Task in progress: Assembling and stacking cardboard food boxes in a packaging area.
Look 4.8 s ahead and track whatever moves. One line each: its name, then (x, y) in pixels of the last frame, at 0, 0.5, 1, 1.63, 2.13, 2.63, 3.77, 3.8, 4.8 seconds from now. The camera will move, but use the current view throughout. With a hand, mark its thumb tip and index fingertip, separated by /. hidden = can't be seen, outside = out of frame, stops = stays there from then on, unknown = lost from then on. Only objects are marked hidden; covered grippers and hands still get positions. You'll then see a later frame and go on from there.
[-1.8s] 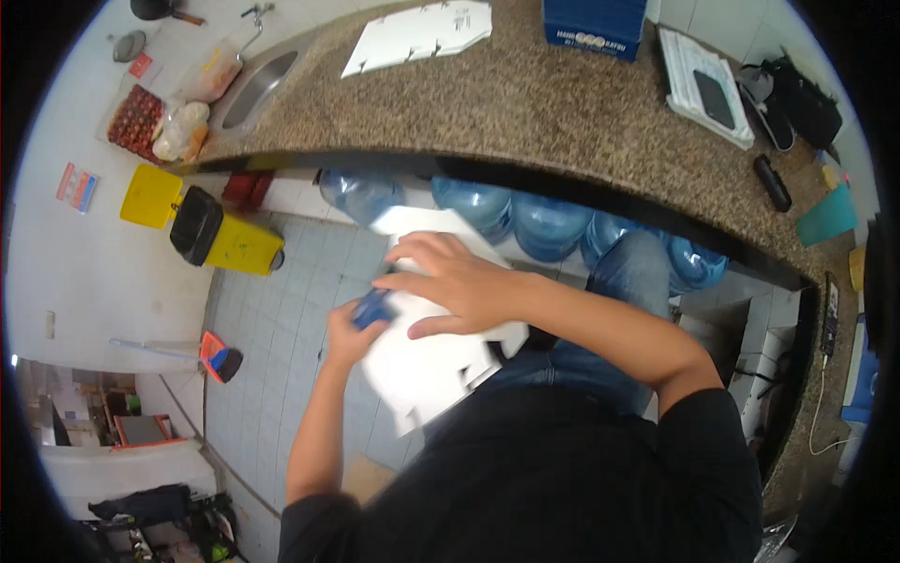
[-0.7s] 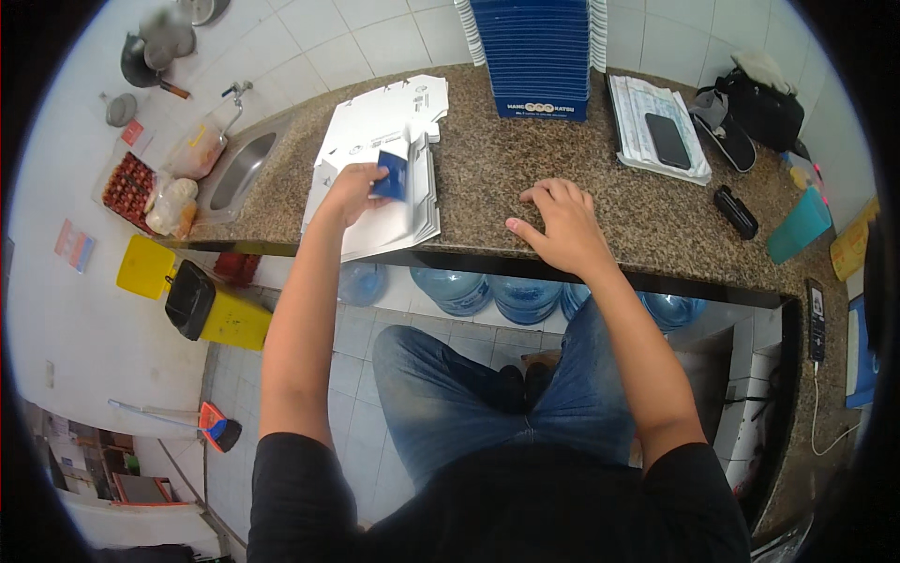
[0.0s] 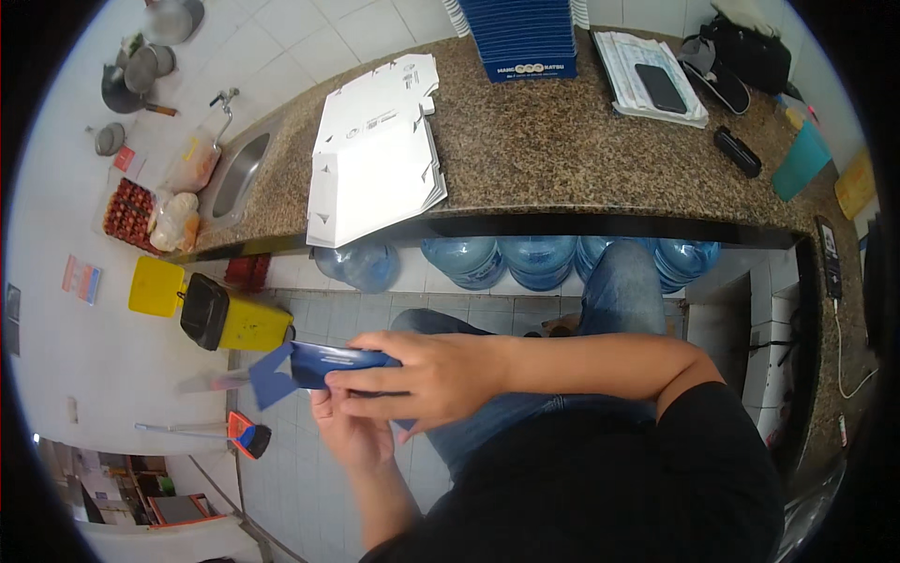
blue and white cardboard food box: (321, 370) (371, 345) (481, 358) (441, 299) (401, 331) (403, 353) (462, 337) (460, 344) (561, 128)
left hand: (331, 382)/(333, 356) (430, 363)/(430, 339) (460, 374)/(452, 352) (381, 368)/(345, 336) (409, 354)/(403, 331) (373, 333)/(384, 324) (458, 360)/(436, 313) (459, 358)/(432, 307) (438, 157)/(416, 158)
right hand: (413, 438)/(350, 408) (425, 344)/(409, 290) (488, 377)/(473, 353) (513, 290)/(501, 263) (452, 396)/(460, 361) (465, 371)/(456, 350) (483, 339)/(485, 316) (484, 347)/(482, 325) (502, 190)/(518, 157)

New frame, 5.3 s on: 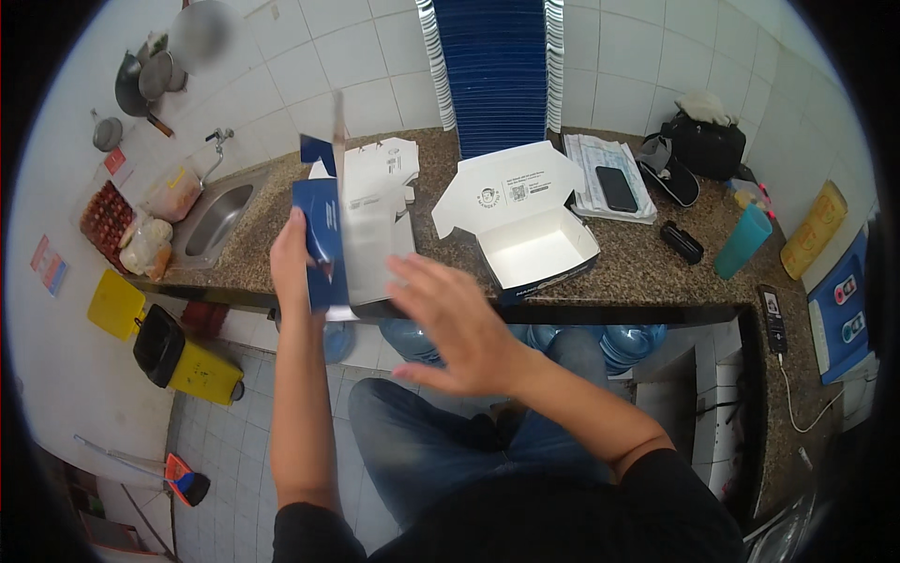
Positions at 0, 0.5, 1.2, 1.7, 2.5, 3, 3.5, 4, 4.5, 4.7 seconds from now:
blue and white cardboard food box: (337, 232) (316, 403) (428, 433) (421, 456) (371, 399) (390, 411) (450, 472) (444, 435) (442, 430) (420, 405)
left hand: (303, 217)/(322, 220) (321, 411)/(334, 392) (400, 450)/(392, 422) (395, 446)/(352, 400) (373, 422)/(369, 412) (393, 421)/(393, 408) (466, 494)/(467, 475) (440, 446)/(407, 401) (446, 442)/(414, 390) (481, 459)/(412, 407)
right hand: (403, 349)/(399, 287) (381, 462)/(349, 429) (435, 423)/(419, 401) (441, 483)/(418, 434) (408, 458)/(414, 436) (413, 443)/(412, 408) (477, 460)/(457, 437) (475, 430)/(476, 413) (462, 438)/(466, 434) (433, 432)/(433, 442)

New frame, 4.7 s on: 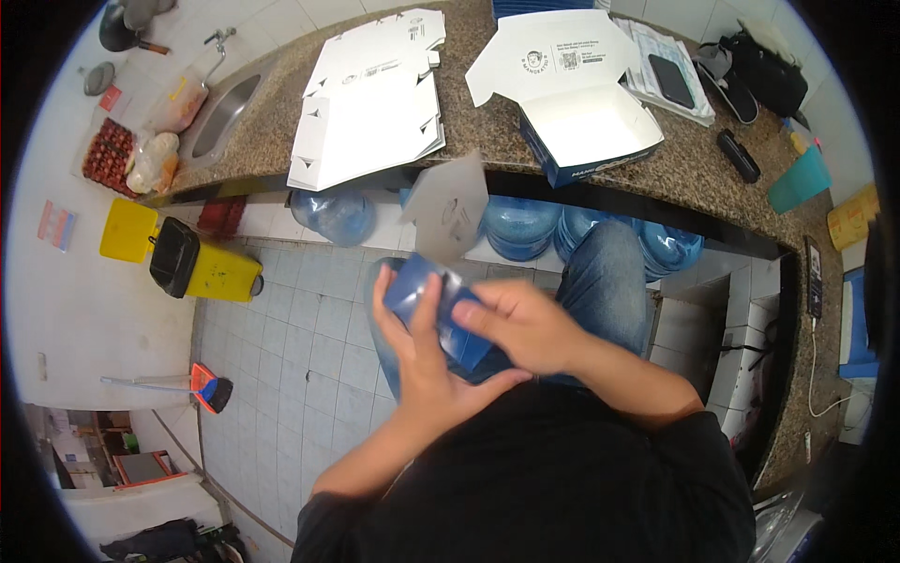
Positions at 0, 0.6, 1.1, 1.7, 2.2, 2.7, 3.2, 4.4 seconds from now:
blue and white cardboard food box: (443, 281) (480, 290) (604, 42) (592, 90) (584, 96) (579, 114) (585, 98) (595, 105)
left hand: (507, 354)/(433, 283) (481, 399)/(426, 284) (545, 134)/(525, 105) (551, 128)/(539, 134) (551, 134)/(535, 99) (555, 138)/(540, 101) (467, 81)/(430, 78) (351, 260)/(361, 239)
right hand: (457, 315)/(454, 329) (545, 260)/(581, 212) (625, 82)/(639, 68) (641, 96)/(644, 90) (628, 109)/(640, 101) (587, 102)/(576, 76) (591, 100)/(596, 75) (407, 313)/(396, 258)

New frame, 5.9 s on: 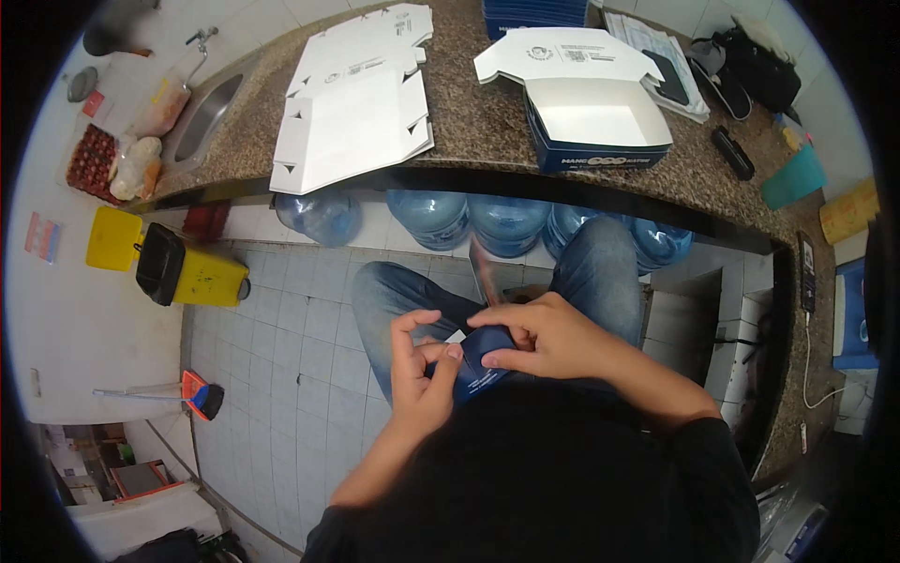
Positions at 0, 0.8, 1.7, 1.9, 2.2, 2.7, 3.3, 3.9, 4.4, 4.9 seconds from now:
blue and white cardboard food box: (481, 345) (439, 277) (441, 299) (461, 308) (455, 305) (451, 291) (479, 342) (605, 57) (603, 101) (597, 101)
left hand: (456, 348)/(431, 311) (399, 321)/(408, 294) (459, 335)/(468, 333) (464, 345)/(467, 332) (457, 324)/(444, 279) (496, 349)/(415, 296) (469, 415)/(384, 335) (527, 101)/(505, 79) (536, 128)/(526, 120) (547, 130)/(536, 99)
right hand: (492, 356)/(476, 318) (507, 261)/(500, 245) (465, 337)/(469, 295) (484, 330)/(482, 282) (501, 321)/(505, 302) (464, 344)/(457, 329) (497, 290)/(503, 265) (629, 92)/(646, 71) (639, 107)/(648, 88) (645, 100)/(643, 92)

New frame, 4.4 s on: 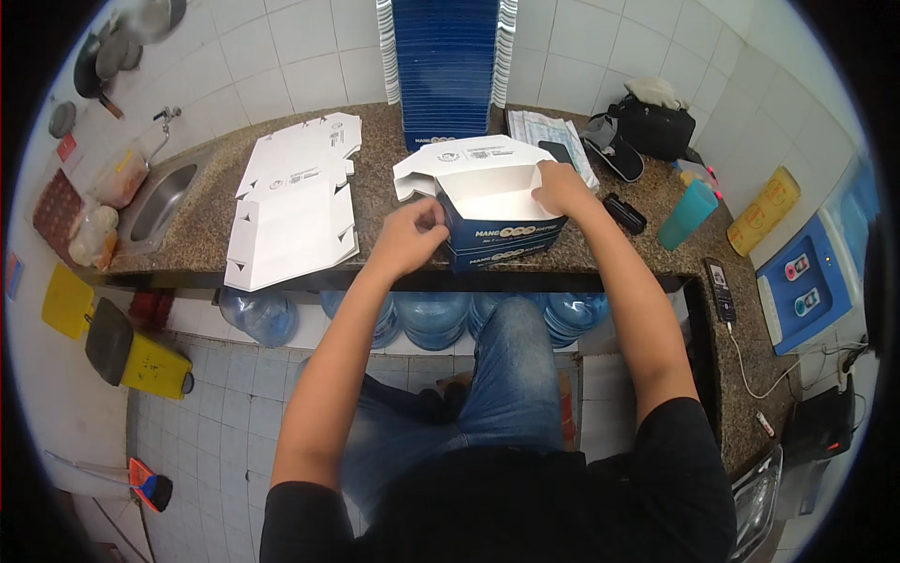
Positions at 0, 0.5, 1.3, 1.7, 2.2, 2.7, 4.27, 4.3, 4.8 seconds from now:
blue and white cardboard food box: hidden hidden (289, 229) (298, 224) (259, 306) (304, 359) (401, 344) (394, 343) (369, 340)
left hand: (442, 229)/(434, 223) (451, 230)/(442, 203) (367, 203)/(336, 197) (312, 213)/(314, 216) (258, 320)/(273, 304) (325, 376)/(337, 366) (379, 383)/(375, 361) (382, 380)/(380, 360) (363, 361)/(369, 355)
right hand: (535, 194)/(543, 175) (539, 186)/(538, 180) (532, 180)/(551, 171) (499, 228)/(504, 206) (313, 386)/(286, 326) (343, 388)/(331, 345) (448, 345)/(454, 334) (444, 348)/(455, 333) (404, 388)/(413, 372)

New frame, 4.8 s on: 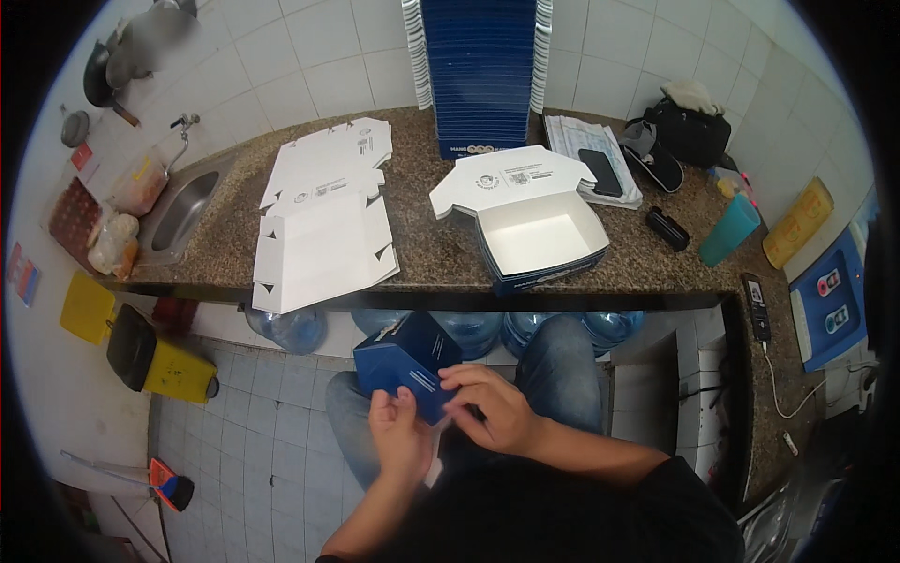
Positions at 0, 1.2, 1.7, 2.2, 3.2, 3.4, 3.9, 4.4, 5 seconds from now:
blue and white cardboard food box: (408, 366) (428, 374) (451, 400) (449, 384) (515, 323) (551, 170) (538, 212) (534, 210) (531, 219)
left hand: (401, 387)/(407, 380) (438, 379)/(446, 389) (441, 415)/(432, 375) (476, 441)/(414, 382) (547, 457)/(521, 363) (487, 240)/(461, 198) (489, 245)/(477, 239) (497, 250)/(484, 230) (512, 253)/(483, 204)
right hand: (444, 418)/(455, 402) (456, 405)/(463, 386) (471, 396)/(477, 378) (458, 407)/(446, 409) (530, 281)/(542, 246) (575, 194)/(582, 172) (582, 203)/(588, 186) (590, 191)/(586, 183) (582, 211)/(585, 200)

